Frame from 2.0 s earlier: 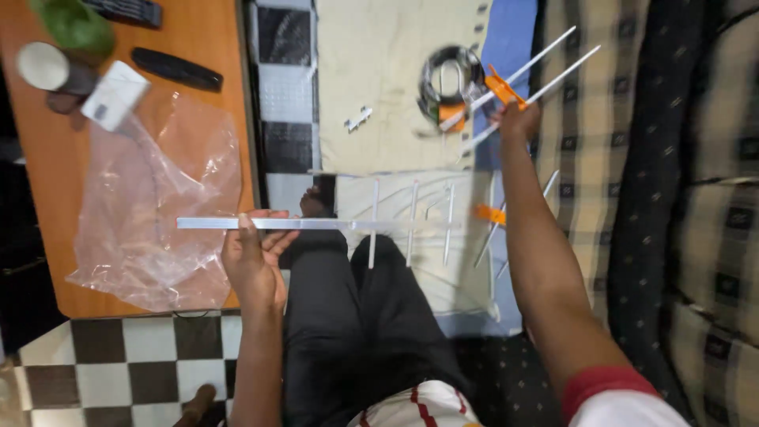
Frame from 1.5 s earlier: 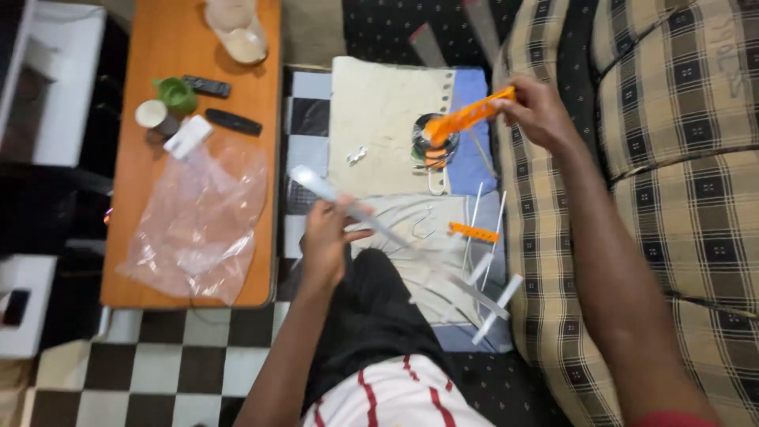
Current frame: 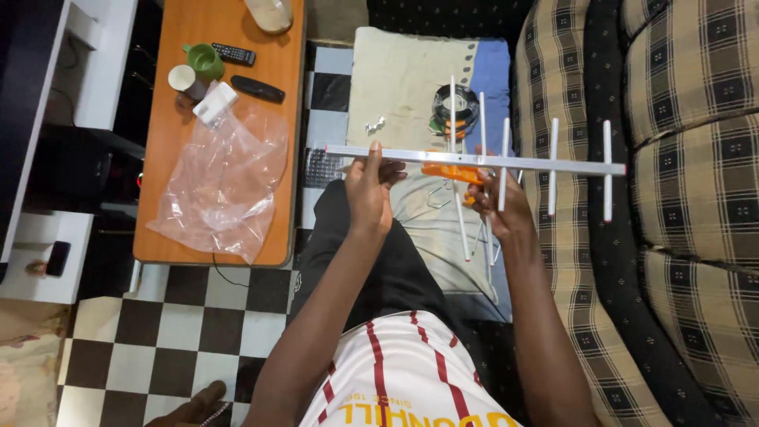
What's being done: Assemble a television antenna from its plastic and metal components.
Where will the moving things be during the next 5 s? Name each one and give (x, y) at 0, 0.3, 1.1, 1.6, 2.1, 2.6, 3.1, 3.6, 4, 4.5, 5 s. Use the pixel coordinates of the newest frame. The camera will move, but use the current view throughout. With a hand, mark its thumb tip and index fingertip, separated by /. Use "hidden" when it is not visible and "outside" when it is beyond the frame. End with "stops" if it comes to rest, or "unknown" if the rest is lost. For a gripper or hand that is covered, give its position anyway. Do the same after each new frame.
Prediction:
aluminium antenna boom with three short rods: (474, 160) (464, 157) (465, 155) (470, 153) (472, 151) (470, 150) (475, 148) (482, 153) (482, 154) (486, 150) (425, 139)
orange reflector bracket with two rods: (455, 173) (448, 168) (441, 165) (448, 165) (447, 164) (445, 161) (445, 162) (448, 171) (455, 165) (452, 164) (400, 156)
left hand: (374, 147)/(382, 150) (373, 149)/(381, 148) (388, 151)/(399, 138) (394, 149)/(417, 137) (390, 149)/(415, 139) (383, 140)/(410, 133) (382, 141)/(408, 133) (385, 144)/(416, 128) (390, 145)/(417, 130) (391, 148)/(412, 140) (343, 156)/(356, 144)
right hand: (481, 171)/(476, 155) (475, 168)/(481, 139) (481, 165)/(463, 149) (475, 167)/(469, 155) (474, 168)/(472, 153) (485, 164)/(469, 159) (486, 166)/(473, 158) (489, 178)/(482, 155) (495, 176)/(489, 152) (504, 167)/(490, 132) (521, 229)/(530, 228)

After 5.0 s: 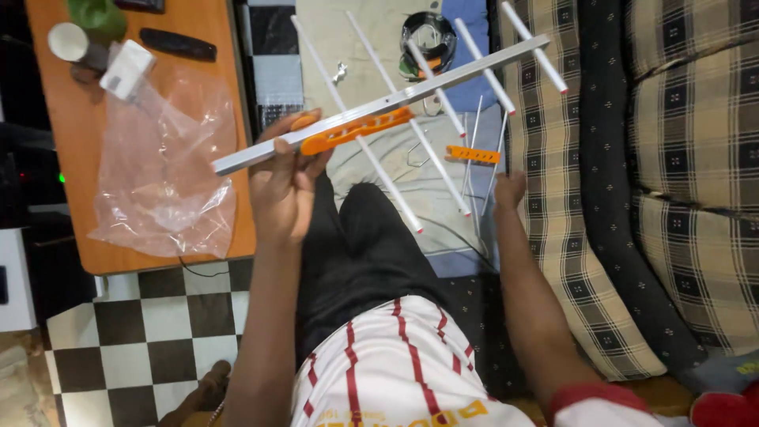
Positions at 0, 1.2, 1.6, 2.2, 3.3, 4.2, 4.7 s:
aluminium antenna boom with three short rods: (385, 103) (427, 112) (426, 119) (408, 174) (494, 163) (467, 168) (473, 165)
orange reflector bracket with two rods: (356, 130) (407, 127) (408, 134) (433, 178) (482, 138) (458, 148) (466, 144)
orange reflector bracket with two rods: (473, 155) (629, 32) (607, 57) (493, 104) (507, 136) (507, 106) (507, 135)
left hand: (279, 142)/(295, 118) (356, 140)/(369, 114) (357, 144)/(371, 117) (400, 193)/(413, 152) (441, 264)/(442, 199) (406, 242)/(406, 176) (413, 245)/(411, 185)
right hand: (497, 167)/(505, 164) (622, 128)/(597, 132) (750, 64)/(711, 65) (592, 65)/(550, 87) (608, 129)/(559, 132) (585, 98)/(545, 117) (601, 111)/(557, 136)

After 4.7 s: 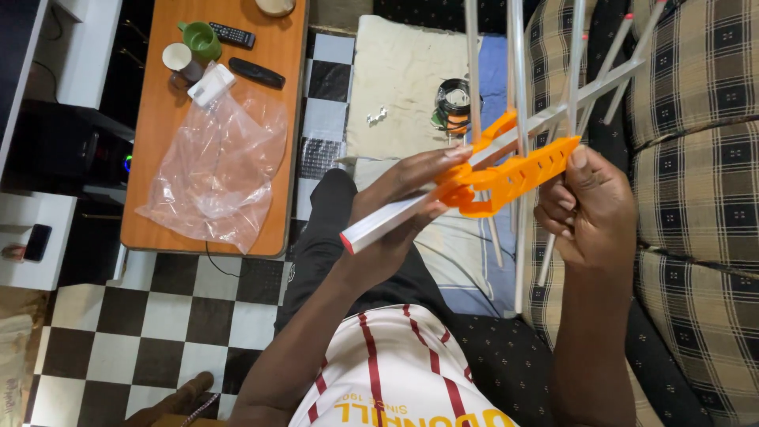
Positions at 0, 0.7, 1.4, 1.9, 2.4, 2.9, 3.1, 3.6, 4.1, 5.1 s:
aluminium antenna boom with three short rods: (492, 151) (505, 167) (451, 189) (452, 173) (447, 170) (449, 171) (449, 173) (444, 184) (423, 188) (427, 186)
orange reflector bracket with two rods: (489, 136) (502, 149) (485, 161) (460, 187) (464, 154) (467, 150) (470, 152) (475, 152) (464, 158) (457, 168)
orange reflector bracket with two rods: (519, 177) (518, 186) (515, 174) (504, 166) (507, 164) (506, 165) (506, 165) (509, 171) (478, 177) (483, 176)
left hand: (444, 207)/(448, 163) (458, 239)/(469, 183) (447, 212)/(457, 172) (426, 189)/(437, 158) (427, 187)/(438, 156) (434, 189)/(445, 155) (431, 190)/(434, 144) (444, 200)/(453, 164) (439, 191)/(450, 165) (438, 189)/(443, 168)
right hand: (588, 151)/(557, 169) (592, 156)/(554, 167) (585, 147)/(557, 164) (574, 148)/(549, 166) (576, 150)/(552, 173) (574, 148)/(545, 164) (573, 147)/(542, 163) (559, 145)/(541, 153) (492, 184)/(493, 140) (484, 182)/(486, 145)

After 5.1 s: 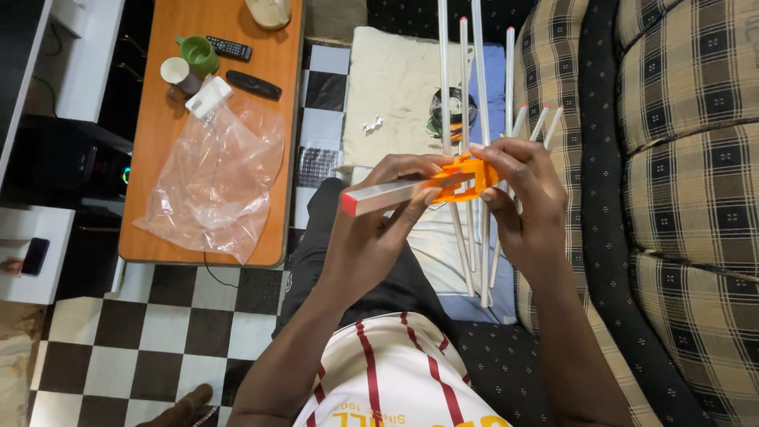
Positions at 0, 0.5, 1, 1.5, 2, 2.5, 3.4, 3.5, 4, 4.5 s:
aluminium antenna boom with three short rods: (421, 187) (428, 186) (423, 182) (414, 179) (432, 188) (434, 198) (434, 211) (433, 212) (453, 173) (435, 170)
orange reflector bracket with two rods: (451, 170) (456, 170) (453, 170) (449, 170) (477, 157) (483, 159) (498, 147) (500, 146) (447, 184) (413, 177)
orange reflector bracket with two rods: (477, 177) (481, 176) (481, 175) (475, 177) (488, 179) (489, 188) (502, 188) (502, 187) (467, 168) (419, 163)
left hand: (432, 190)/(437, 169) (441, 190)/(440, 166) (433, 185)/(438, 162) (427, 180)/(428, 165) (437, 196)/(443, 170) (445, 206)/(453, 175) (450, 216)/(462, 184) (450, 217)/(462, 183) (434, 182)/(443, 156) (402, 168)/(403, 159)
right hand: (478, 182)/(480, 145) (476, 186)/(479, 146) (470, 188)/(476, 149) (471, 193)/(476, 153) (483, 197)/(486, 156) (485, 206)/(489, 160) (489, 207)/(500, 163) (487, 206)/(501, 163) (472, 177)/(474, 141) (437, 178)/(430, 149)

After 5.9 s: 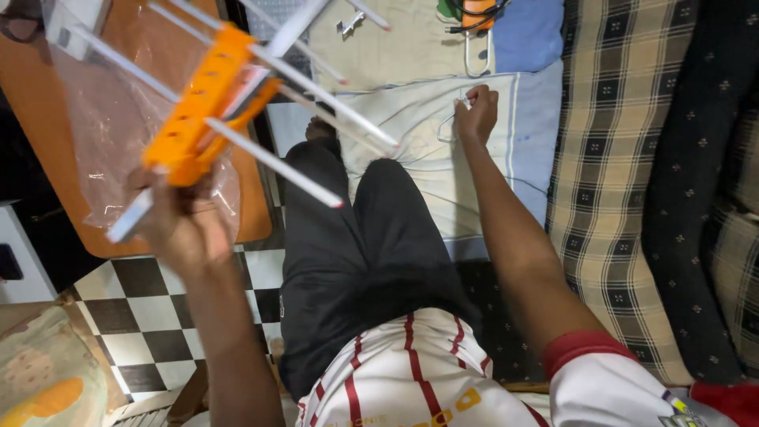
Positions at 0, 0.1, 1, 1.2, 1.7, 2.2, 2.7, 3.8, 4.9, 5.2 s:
aluminium antenna boom with three short rods: (255, 77) (305, 68) (496, 133) (486, 160) stops
orange reflector bracket with two rods: (251, 109) (300, 93) (480, 129) (454, 142) (454, 142) hidden hidden hidden hidden hidden
orange reflector bracket with two rods: (199, 104) (259, 90) (478, 130) (466, 142) stops
small metal bolt with wing nut: (465, 103) (471, 103) (512, 208) (511, 181) (455, 236) (510, 268) (527, 261) (547, 277) (556, 303) (554, 304)
left hand: (164, 174)/(155, 166) (225, 158)/(208, 151) (435, 138)/(436, 127) (393, 136)/(396, 132) (451, 249)/(456, 236) (502, 296)/(518, 264) (509, 262)/(512, 230) (516, 273)/(502, 262) (528, 289)/(530, 294) (528, 291)/(528, 296)
right hand: (458, 101)/(469, 98) (462, 102)/(472, 101) (516, 211)/(516, 209) (517, 189)/(516, 181) (466, 230)/(461, 224) (515, 263)/(523, 249) (524, 286)/(548, 275) (576, 312)/(572, 334) (658, 418)/(591, 306) outside/(602, 322)

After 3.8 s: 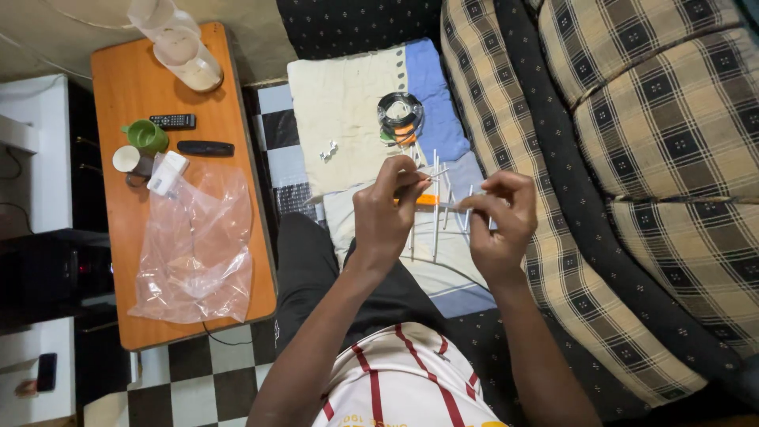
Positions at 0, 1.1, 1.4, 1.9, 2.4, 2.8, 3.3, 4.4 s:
left hand: (426, 180)/(412, 167) (431, 183)/(426, 174) stops
right hand: (470, 205)/(458, 198) (477, 186)/(453, 171) (485, 185)/(457, 173) (485, 182)/(455, 176) (489, 193)/(470, 185) (497, 187)/(475, 187) (505, 171)/(473, 162) (514, 172)/(482, 170)

